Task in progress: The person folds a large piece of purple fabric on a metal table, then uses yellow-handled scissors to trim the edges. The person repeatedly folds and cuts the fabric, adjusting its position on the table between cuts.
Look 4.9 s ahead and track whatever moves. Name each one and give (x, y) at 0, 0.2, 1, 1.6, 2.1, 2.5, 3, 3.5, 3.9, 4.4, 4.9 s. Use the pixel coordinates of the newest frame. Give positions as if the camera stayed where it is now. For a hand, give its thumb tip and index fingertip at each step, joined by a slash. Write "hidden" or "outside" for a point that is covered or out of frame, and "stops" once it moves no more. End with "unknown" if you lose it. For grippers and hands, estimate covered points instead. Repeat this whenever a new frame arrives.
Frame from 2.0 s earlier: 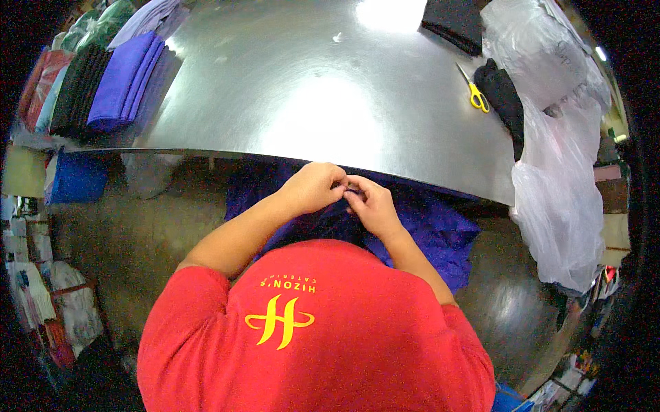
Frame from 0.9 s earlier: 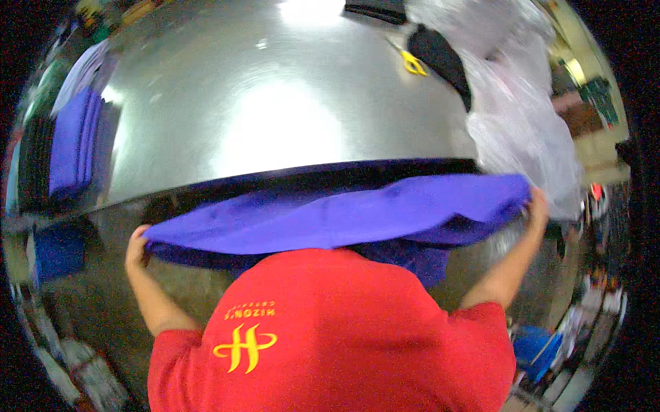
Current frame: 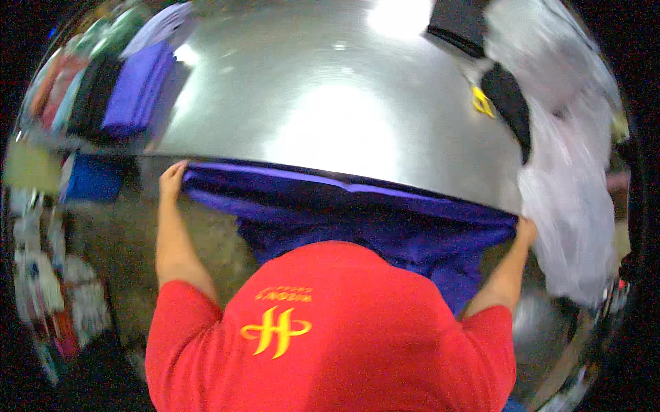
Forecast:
large purple fabric: (351, 214) (328, 210) (333, 211) (335, 231) (327, 239) (388, 247) (366, 240) (385, 229) (333, 211) stops
left hand: (183, 165)/(185, 162) (188, 161)/(187, 159) (194, 156)/(193, 157) (338, 204)/(337, 201) (328, 216)/(332, 212) (274, 191)/(282, 180) (185, 163)/(186, 161) (188, 172)/(189, 168) (189, 162)/(189, 158) (194, 150)/(192, 150) (194, 150)/(193, 150)
right hand: (519, 215)/(522, 223) (522, 222)/(524, 224) (523, 225)/(524, 228) (339, 216)/(341, 192) (348, 220)/(350, 219) unknown

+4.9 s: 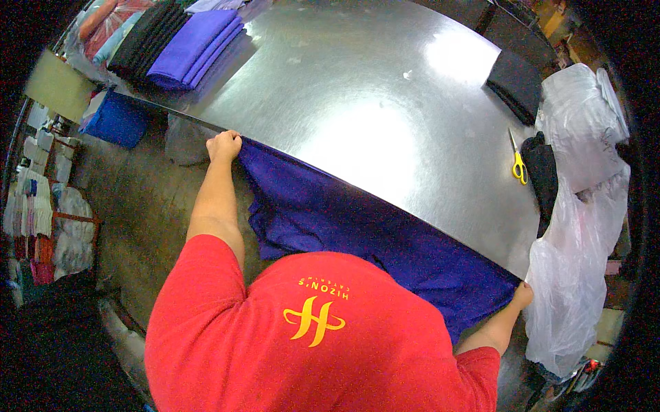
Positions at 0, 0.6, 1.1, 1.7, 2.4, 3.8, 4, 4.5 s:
large purple fabric: (361, 227) (368, 241) (350, 244) (403, 267) (392, 254) (352, 235) (352, 235) (355, 230)
left hand: (237, 138)/(236, 137) (368, 215)/(367, 213) (351, 218)/(351, 215) (290, 209)/(299, 203) (199, 138)/(202, 134) (235, 147)/(234, 144) (236, 148)/(233, 146) (235, 142)/(233, 141)
right hand: (523, 281)/(524, 282) (385, 234)/(397, 208) (360, 220)/(363, 214) unknown

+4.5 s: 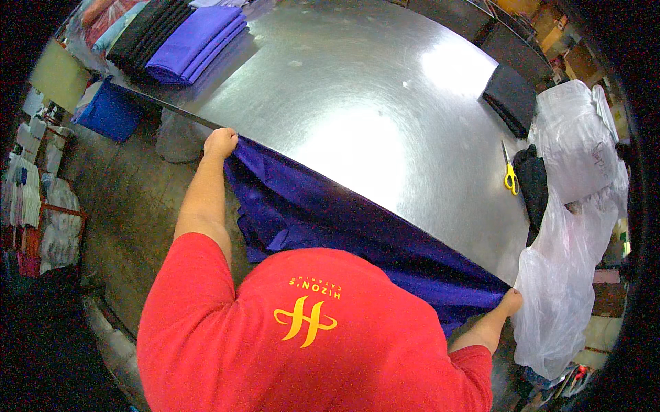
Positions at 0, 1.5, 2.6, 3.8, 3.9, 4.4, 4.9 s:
large purple fabric: (351, 227) (406, 283) (364, 250) (346, 240) (356, 241) (340, 252) (331, 257)
left hand: (234, 136)/(233, 135) (275, 216)/(280, 214) (209, 144)/(208, 141) (234, 141)/(232, 139) (273, 165)/(272, 162) (348, 219)/(346, 215) (277, 202)/(279, 197)

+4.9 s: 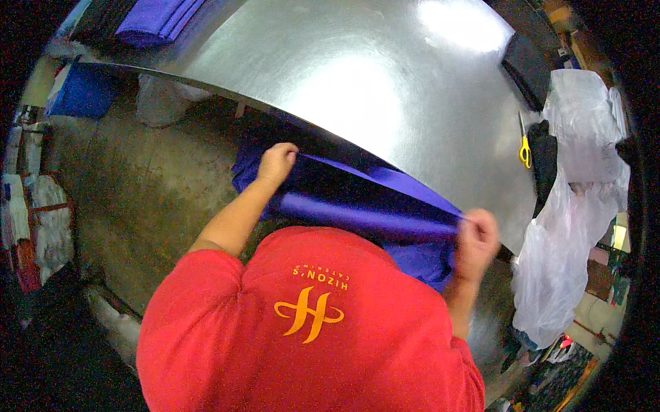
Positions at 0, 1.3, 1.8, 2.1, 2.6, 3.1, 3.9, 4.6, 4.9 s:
large purple fabric: (363, 211) (437, 259) (370, 172) (371, 162) (369, 184) (373, 190) (380, 195) (394, 211) (368, 188)
left hand: (293, 154)/(296, 148) (300, 178)/(307, 174) (182, 29)/(188, 18) (222, 29)/(224, 23) (219, 73)/(230, 68) (235, 85)/(232, 83) (237, 82)/(234, 80) (211, 103)/(209, 100) (230, 89)/(228, 87)

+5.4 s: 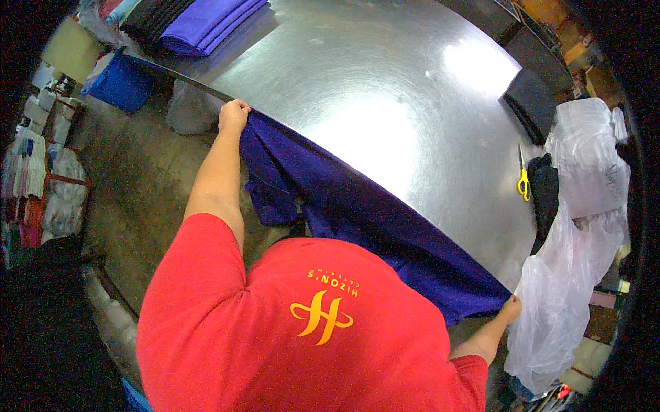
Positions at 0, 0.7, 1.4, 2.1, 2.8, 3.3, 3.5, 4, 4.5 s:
large purple fabric: (361, 211) (359, 228) (319, 209) (316, 229) (332, 281) (351, 271) (355, 270) (342, 249) (329, 264)
left hand: (248, 108)/(245, 108) (255, 167)/(255, 166) (265, 210)/(265, 207) (276, 237)/(276, 233) (276, 285)/(276, 283) (277, 250)/(274, 245) (298, 239)/(289, 229) (279, 226)/(282, 220) (313, 246)/(305, 241)
right hand: (513, 296)/(514, 297) (469, 376)/(468, 380) (298, 229)/(299, 213) (286, 244)/(295, 232) (281, 289)/(279, 279) (295, 246)/(293, 240) (310, 226)/(305, 222) (347, 185)/(341, 179) (324, 184)/(318, 177)

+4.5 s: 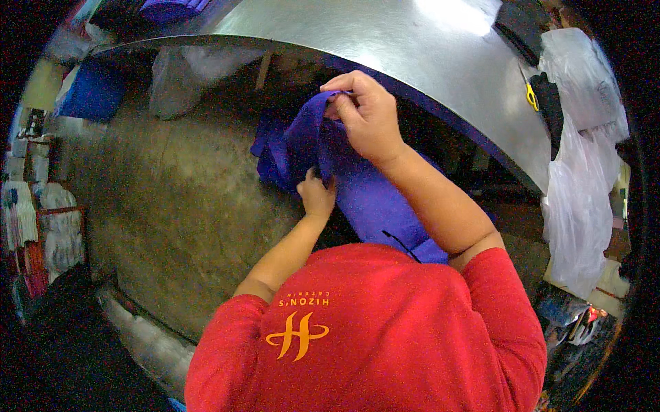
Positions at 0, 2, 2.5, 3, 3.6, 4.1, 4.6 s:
large purple fabric: (361, 191) (506, 224) (468, 78) (576, 87) hidden outside outside
left hand: (333, 180)/(322, 176) (366, 153)/(362, 147) unknown

